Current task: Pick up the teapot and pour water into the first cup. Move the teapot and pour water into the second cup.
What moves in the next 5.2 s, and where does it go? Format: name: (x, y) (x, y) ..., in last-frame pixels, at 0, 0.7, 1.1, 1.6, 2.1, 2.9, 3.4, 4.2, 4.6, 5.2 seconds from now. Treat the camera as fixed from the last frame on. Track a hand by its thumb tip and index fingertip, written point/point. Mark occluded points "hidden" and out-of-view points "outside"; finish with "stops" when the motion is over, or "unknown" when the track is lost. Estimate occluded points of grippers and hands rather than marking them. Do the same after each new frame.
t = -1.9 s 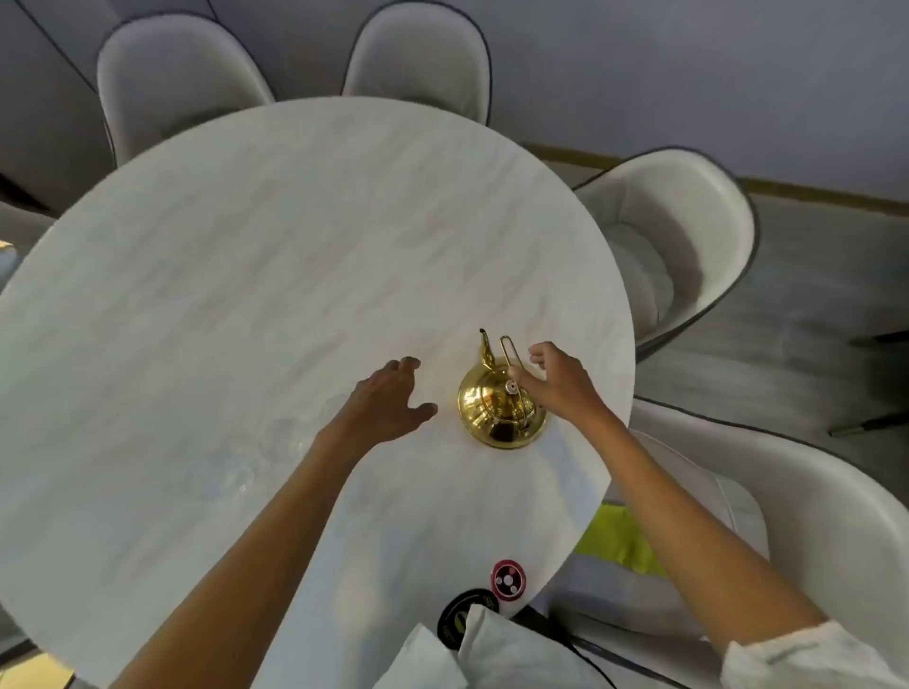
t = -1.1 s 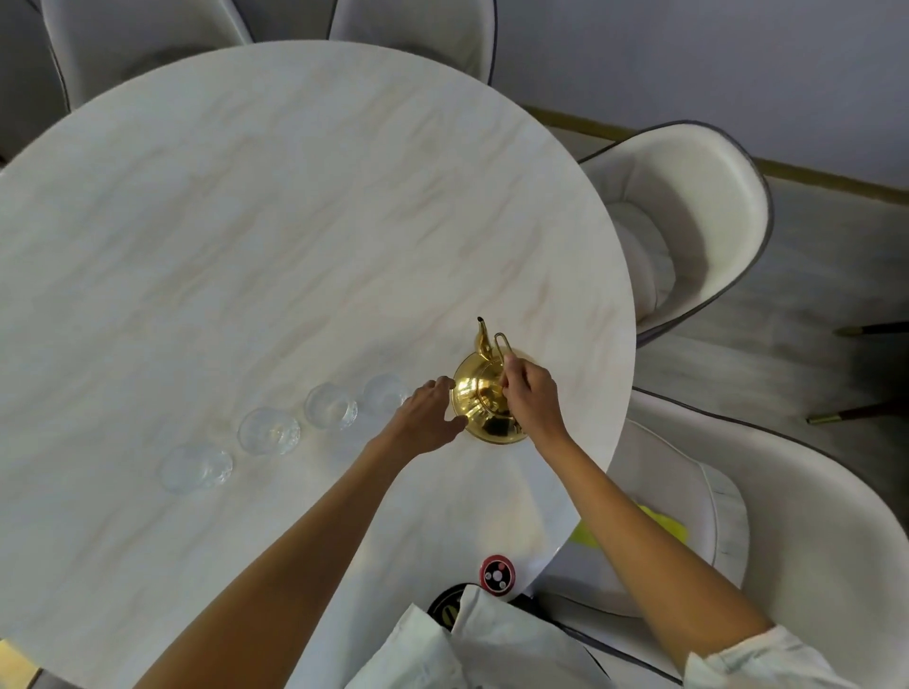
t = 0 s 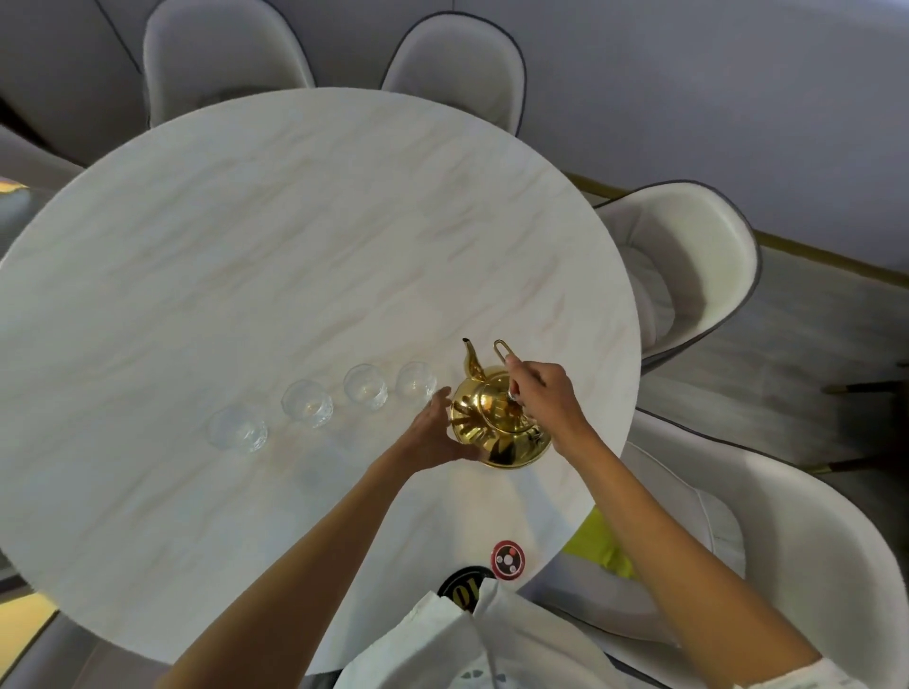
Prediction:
gold metal teapot: (500, 415) (477, 449) (479, 447) (480, 445) (480, 443) (483, 443) (484, 442) (484, 443) (476, 446) (419, 466)
left hand: (487, 456)/(459, 393) (475, 473)/(450, 425) (475, 468)/(456, 427) (473, 461)/(462, 428) (474, 458)/(462, 427) (473, 459)/(467, 429) (475, 458)/(467, 428) (475, 458)/(467, 429) (474, 464)/(460, 425) (414, 489)/(407, 434)
right hand: (511, 357)/(510, 392) (459, 380)/(458, 411) (453, 373)/(447, 395) (450, 368)/(444, 389) (448, 367)/(443, 388) (449, 367)/(442, 388) (448, 366)/(441, 387) (446, 367)/(439, 387) (452, 373)/(447, 393) (412, 398)/(405, 418)

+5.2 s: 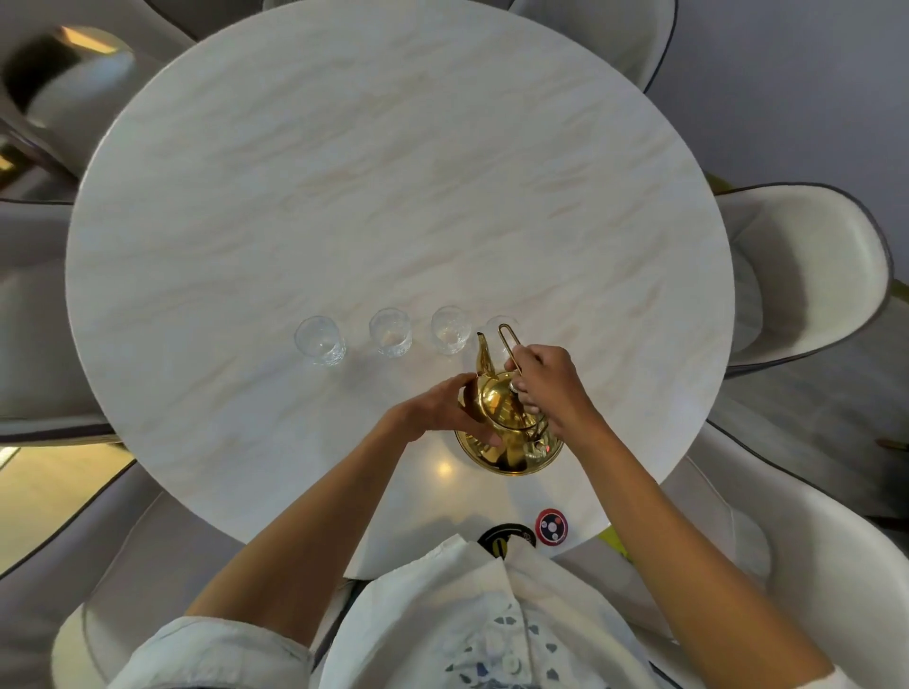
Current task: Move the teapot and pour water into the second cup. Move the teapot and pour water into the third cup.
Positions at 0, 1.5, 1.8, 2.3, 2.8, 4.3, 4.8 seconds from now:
gold metal teapot: (508, 420) (493, 406) (496, 406) (498, 408) (501, 408) (471, 416) (425, 418)
left hand: (495, 441)/(490, 386) (479, 411)/(478, 384) (481, 411)/(480, 384) (485, 413)/(483, 386) (487, 414)/(485, 388) (464, 438)/(460, 379) (421, 437)/(417, 384)
right hand: (518, 353)/(507, 372) (474, 322)/(468, 334) (475, 322)/(469, 334) (477, 323)/(471, 336) (479, 323)/(472, 336) (483, 359)/(476, 371) (421, 352)/(413, 362)

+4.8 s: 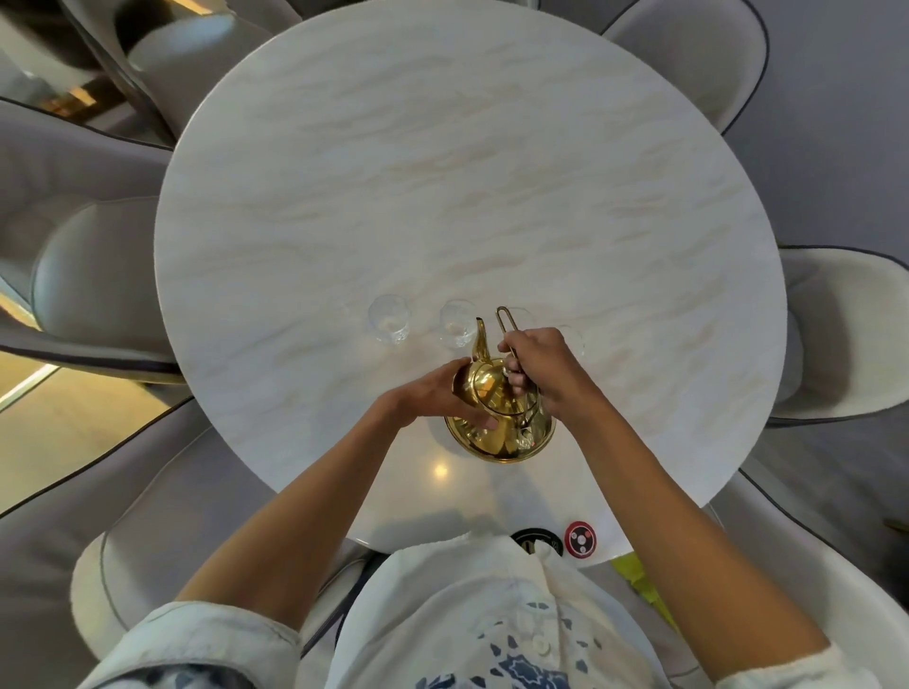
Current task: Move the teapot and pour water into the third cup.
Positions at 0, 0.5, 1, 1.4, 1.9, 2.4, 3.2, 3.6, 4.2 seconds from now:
gold metal teapot: (498, 408) (499, 399) (503, 400) (508, 398) (509, 396) (511, 396) (512, 395) (513, 395) (504, 405)
left hand: (490, 425)/(488, 375) (494, 406)/(486, 380) (494, 402)/(487, 384) (498, 401)/(488, 385) (498, 398)/(490, 384) (498, 398)/(490, 384) (500, 397)/(491, 384) (501, 397)/(492, 383) (500, 418)/(487, 378)
right hand: (509, 344)/(500, 352) (484, 320)/(479, 327) (485, 317)/(480, 328) (489, 315)/(483, 325) (490, 313)/(484, 324) (491, 312)/(484, 322) (491, 310)/(484, 323) (491, 312)/(484, 323) (500, 336)/(492, 344)

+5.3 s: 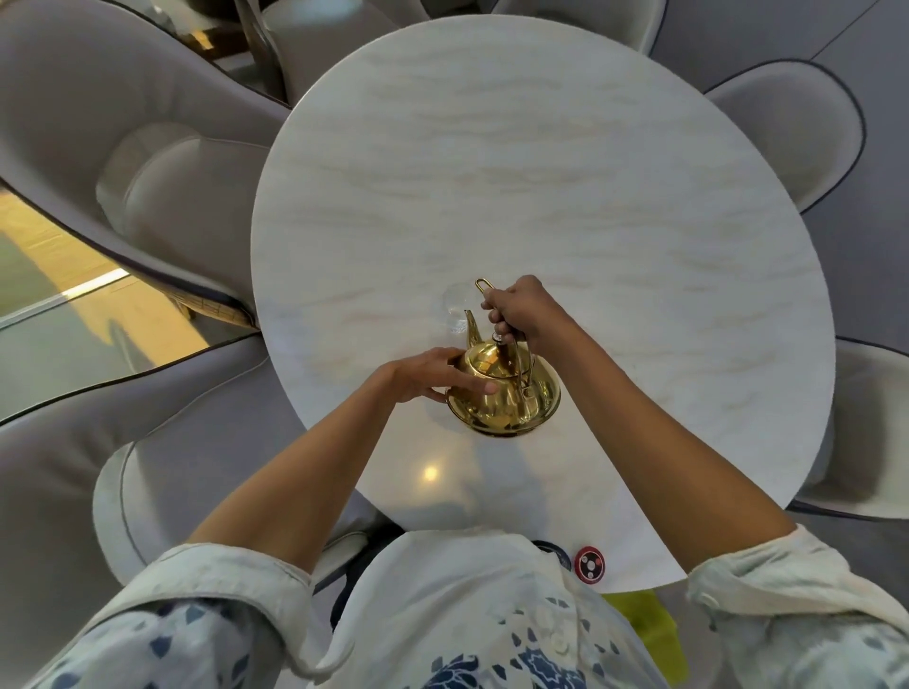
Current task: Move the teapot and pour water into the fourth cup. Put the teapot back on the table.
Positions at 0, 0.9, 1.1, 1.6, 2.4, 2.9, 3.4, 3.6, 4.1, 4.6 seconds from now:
left hand: (492, 390)/(487, 369) (502, 381)/(491, 372) (502, 382)/(492, 372) (503, 380)/(494, 372) (504, 377)/(494, 370) (504, 377)/(493, 370) (505, 375)/(496, 369) (505, 376)/(496, 370) (507, 390)/(497, 366) (491, 414)/(487, 353)
right hand: (490, 294)/(484, 310) (490, 287)/(491, 301) (492, 286)/(493, 301) (493, 285)/(493, 300) (490, 280)/(490, 296) (488, 280)/(489, 296) (489, 279)/(491, 294) (489, 278)/(491, 295) (507, 298)/(499, 312) (517, 323)/(511, 352)

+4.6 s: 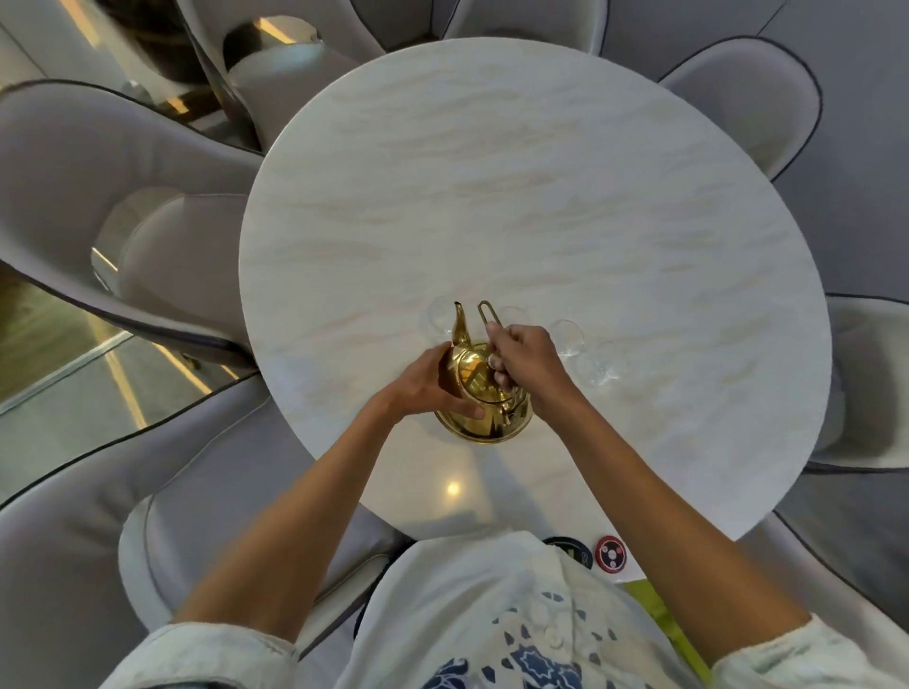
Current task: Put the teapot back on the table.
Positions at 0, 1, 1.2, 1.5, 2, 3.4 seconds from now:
gold metal teapot: (483, 391) (597, 444) (642, 456) (687, 459) (712, 430) (704, 397)
left hand: (481, 415)/(470, 357) (586, 460)/(559, 381) (617, 464)/(603, 408) (665, 470)/(652, 423) (694, 443)/(676, 403) (691, 424)/(666, 378)
right hand: (491, 324)/(489, 352) (634, 382)/(624, 405) (683, 398)/(671, 416) (729, 416)/(708, 430) (747, 394)/(732, 405) (739, 367)/(720, 378)

